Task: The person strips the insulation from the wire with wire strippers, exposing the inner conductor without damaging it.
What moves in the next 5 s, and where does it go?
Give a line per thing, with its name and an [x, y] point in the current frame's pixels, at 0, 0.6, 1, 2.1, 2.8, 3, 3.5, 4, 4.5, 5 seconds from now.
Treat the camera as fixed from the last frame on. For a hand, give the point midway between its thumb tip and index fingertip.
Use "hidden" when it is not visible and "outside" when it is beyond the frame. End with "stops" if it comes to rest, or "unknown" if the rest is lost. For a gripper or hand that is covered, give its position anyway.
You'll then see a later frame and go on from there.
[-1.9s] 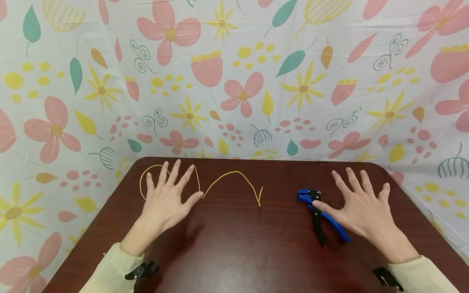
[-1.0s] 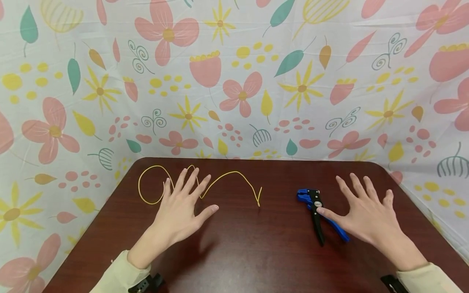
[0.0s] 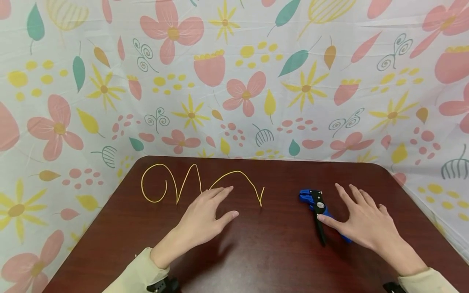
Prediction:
left hand: [243, 199] [250, 202] [254, 201] [269, 198] stops
right hand: [336, 200] [333, 207] [331, 213] [331, 223] [333, 223] stops

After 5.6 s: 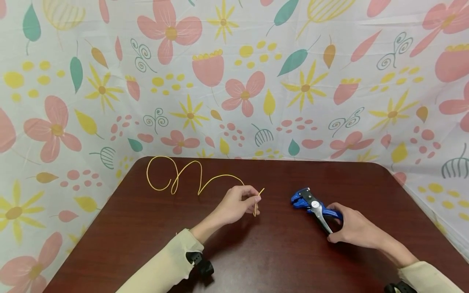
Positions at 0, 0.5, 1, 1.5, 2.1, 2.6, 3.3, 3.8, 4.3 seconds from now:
blue and black wire stripper: [316, 206] [314, 202] [311, 198] [303, 198] [298, 196] [297, 193] stops
left hand: [269, 200] [268, 199] [265, 197] [262, 196] [260, 195] [258, 194] [256, 193] stops
right hand: [333, 226] [329, 221] [323, 214] [314, 217] [308, 216] [304, 207] [301, 205] [294, 204] [297, 198]

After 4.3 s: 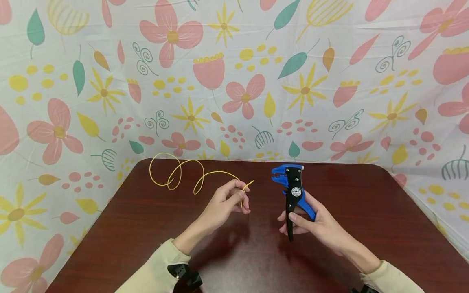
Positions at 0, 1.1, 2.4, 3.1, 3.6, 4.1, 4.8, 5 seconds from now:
coiled yellow wire: [204, 173] [201, 172] [212, 162] [213, 162] stops
blue and black wire stripper: [296, 194] [294, 200] [289, 203] [285, 205] stops
right hand: [297, 199] [293, 213] [287, 220] [284, 223] [283, 222] stops

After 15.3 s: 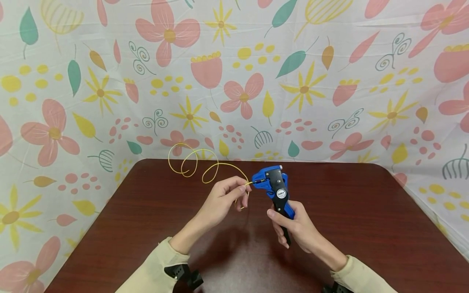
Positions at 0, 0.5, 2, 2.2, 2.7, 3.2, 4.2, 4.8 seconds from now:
blue and black wire stripper: [281, 196] [281, 197] [302, 198] [302, 199] stops
right hand: [278, 215] [279, 217] [303, 217] stops

